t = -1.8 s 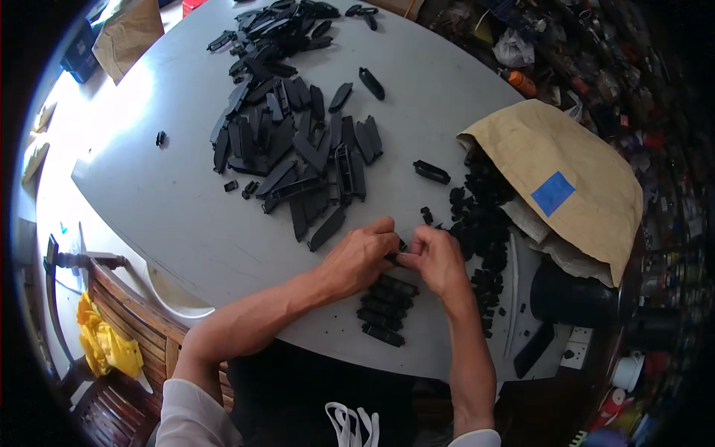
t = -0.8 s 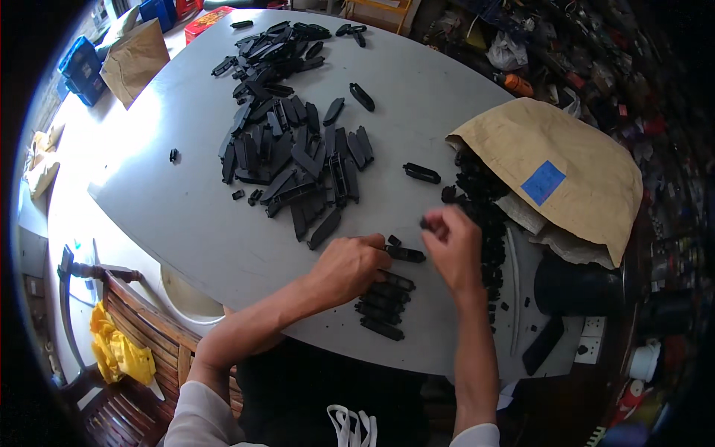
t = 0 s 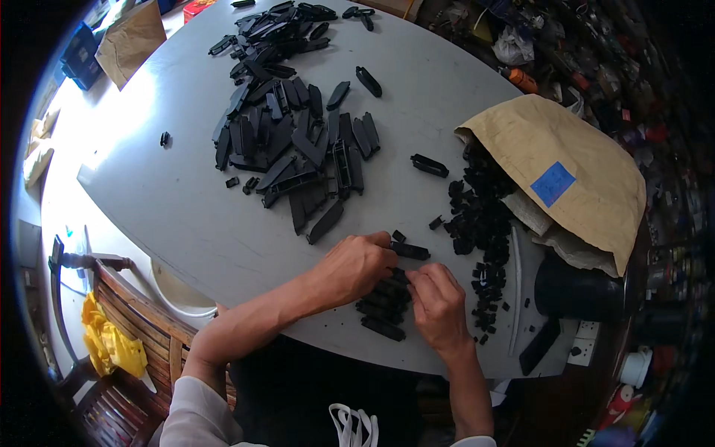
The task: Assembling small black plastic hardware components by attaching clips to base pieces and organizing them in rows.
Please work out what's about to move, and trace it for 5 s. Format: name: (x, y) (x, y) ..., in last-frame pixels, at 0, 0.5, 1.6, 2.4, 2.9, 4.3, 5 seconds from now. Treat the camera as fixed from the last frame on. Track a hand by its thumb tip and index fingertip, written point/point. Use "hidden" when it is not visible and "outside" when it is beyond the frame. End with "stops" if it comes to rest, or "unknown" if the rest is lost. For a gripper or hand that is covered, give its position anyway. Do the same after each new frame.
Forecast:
black oblong plastic base piece: (429, 165) (429, 165) (429, 165) (429, 165) (418, 176) (393, 229) (409, 236)
left hand: (386, 273)/(390, 267) (387, 274)/(390, 269) (384, 278)/(387, 272) (407, 171)/(414, 160) (415, 190)/(421, 173) (386, 236)/(389, 224) (389, 239)/(392, 226)
right hand: (416, 286)/(412, 275) (417, 286)/(414, 275) (414, 283)/(415, 286) (397, 220)/(397, 218) (454, 232)/(456, 230) (399, 224)/(409, 224) (455, 213)/(461, 219)

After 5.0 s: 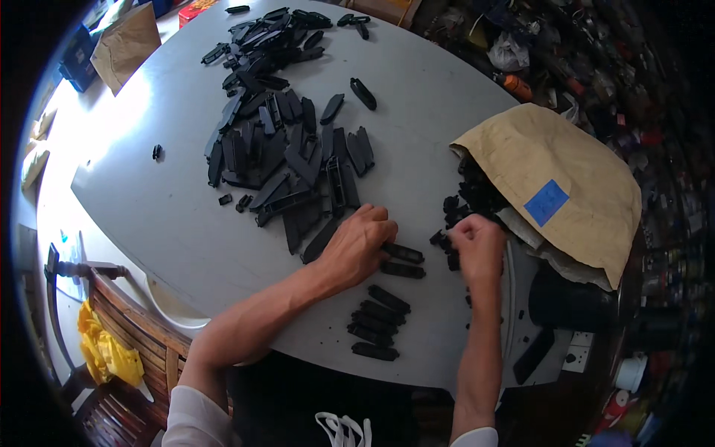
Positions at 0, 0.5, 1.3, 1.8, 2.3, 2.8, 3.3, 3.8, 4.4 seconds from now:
black oblong plastic base piece: (402, 253) (401, 252) (400, 251) (392, 248) (395, 266) stops
black oblong plastic base piece: (365, 146) (365, 146) (365, 146) (365, 146) (364, 139) (403, 197) (405, 211) (400, 214) (400, 224)
small black plastic clip: (444, 238) (435, 229) (414, 248) hidden hidden hidden hidden hidden hidden
small black plastic clip: hidden hidden hidden hidden hidden (453, 204) (449, 205) (417, 215) (408, 217)
left hand: (382, 255)/(386, 242) (382, 255)/(385, 241) (381, 253)/(383, 242) (381, 253)/(384, 240) (368, 170)/(365, 161) (389, 191)/(399, 185) (395, 208)/(395, 200) (376, 219)/(387, 199) (380, 220)/(386, 214)
right hand: (448, 228)/(454, 234) (441, 232)/(447, 227) (418, 240)/(422, 242) (411, 248)/(410, 250) (449, 201)/(454, 203) (460, 206)/(461, 206) (453, 206)/(452, 205) (420, 214)/(419, 213) (412, 217)/(415, 213)

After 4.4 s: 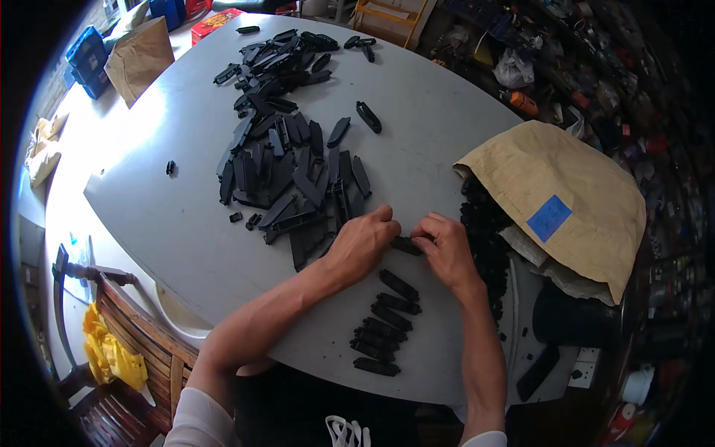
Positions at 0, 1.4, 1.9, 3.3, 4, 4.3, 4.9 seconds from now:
black oblong plastic base piece: (404, 245) (404, 246) (402, 249) (402, 273) stops
left hand: (385, 240)/(391, 234) (384, 246)/(391, 240) (384, 247)/(387, 246) (380, 274)/(388, 257) (388, 274)/(389, 262) stops
right hand: (416, 238)/(419, 234) (419, 249)/(414, 235) (419, 250)/(420, 246) (476, 299)/(476, 301) (408, 260)/(408, 265) (403, 262)/(404, 262) (407, 266)/(412, 262)

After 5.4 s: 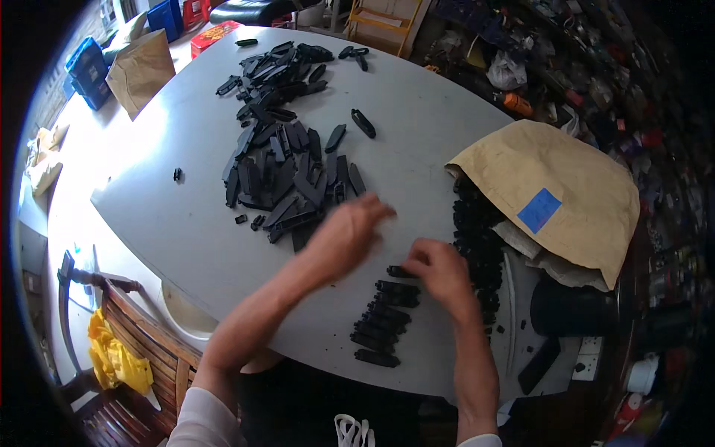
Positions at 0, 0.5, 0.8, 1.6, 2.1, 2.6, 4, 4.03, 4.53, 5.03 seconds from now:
black oblong plastic base piece: (356, 180) (358, 170) (385, 157) (402, 243) (406, 243) stops
small black plastic clip: hidden hidden (444, 245) (440, 240) (414, 238) (410, 241) hidden hidden hidden hidden
small black plastic clip: hidden hidden hidden hidden hidden hidden (466, 363) (466, 363) (467, 361) (432, 275)
left hand: (368, 232)/(385, 216) (351, 171)/(352, 171) (378, 166)/(378, 161) (386, 244)/(391, 230) (391, 245)/(392, 233) (389, 246)/(392, 236) (387, 249)/(392, 237) (387, 248)/(391, 237) (386, 242)/(390, 234) (384, 249)/(390, 235)
right hand: (414, 259)/(425, 257) (452, 256)/(459, 255) (447, 253)/(453, 247) (442, 240)/(443, 231) (418, 240)/(422, 234) (417, 240)/(419, 239) (484, 326)/(486, 323) (483, 330)/(486, 326) (463, 366)/(470, 356) (436, 273)/(436, 268)

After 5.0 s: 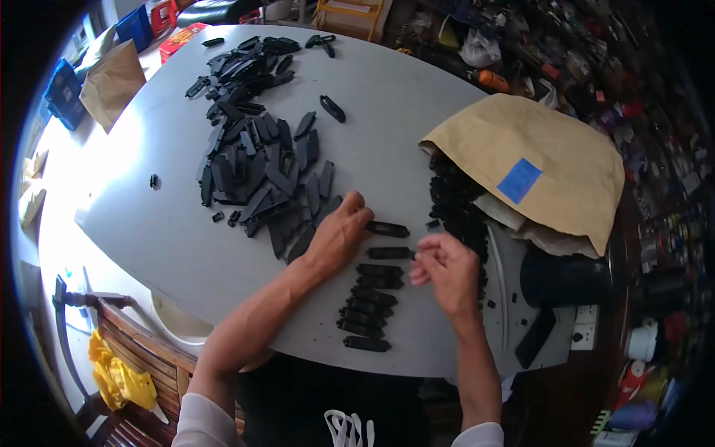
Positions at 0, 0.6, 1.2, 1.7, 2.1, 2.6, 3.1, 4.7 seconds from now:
black oblong plastic base piece: (387, 229) (373, 227) (380, 234) (382, 249) stops
black oblong plastic base piece: (327, 210) (327, 210) (332, 207) (336, 204) (362, 190) (384, 206) (378, 211) (376, 213)
small black plastic clip: hidden hidden hidden hidden (455, 290) (452, 262) (400, 210) (381, 207)
left hand: (366, 234)/(370, 219) (369, 236)/(365, 227) (363, 227)/(367, 214) (332, 210)/(328, 201) (372, 191)/(364, 179) (376, 199)/(375, 198) (370, 220)/(370, 205) (369, 222)/(366, 207)
right hand: (419, 253)/(418, 248) (379, 222)/(388, 223) (379, 232)/(393, 226) (445, 233)/(448, 231) (459, 292)/(462, 285) (451, 271)/(452, 259) (399, 216)/(400, 205) (389, 210)/(386, 202)

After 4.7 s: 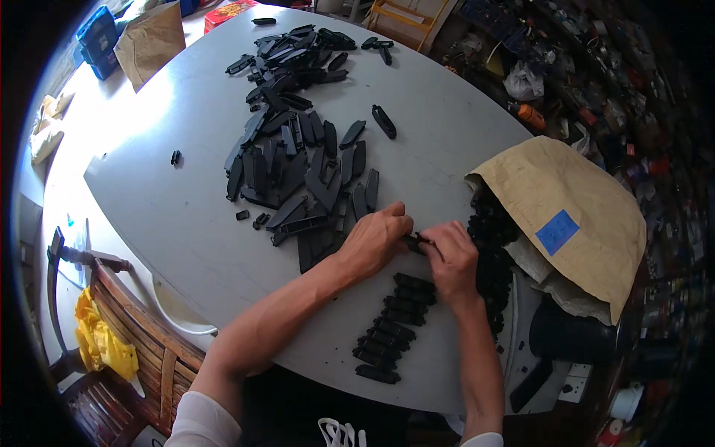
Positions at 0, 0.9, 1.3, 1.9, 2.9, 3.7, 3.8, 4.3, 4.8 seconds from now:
black oblong plastic base piece: (413, 242) (410, 242) (413, 245) (407, 245) (414, 251) (411, 254) (416, 261) (417, 262) (412, 269)
left hand: (402, 249)/(402, 233) (401, 246)/(402, 234) (404, 251)/(404, 237) (400, 253)/(404, 238) (395, 251)/(401, 237) (401, 254)/(403, 244) (400, 256)/(404, 246) (395, 255)/(398, 248) (372, 201)/(380, 190)
right hand: (427, 241)/(427, 234) (424, 242)/(421, 237) (424, 245)/(427, 242) (429, 247)/(431, 242) (438, 258)/(432, 253) (414, 248)/(419, 244) (412, 251)/(418, 246) (430, 255)/(443, 256) (456, 285)/(465, 281)

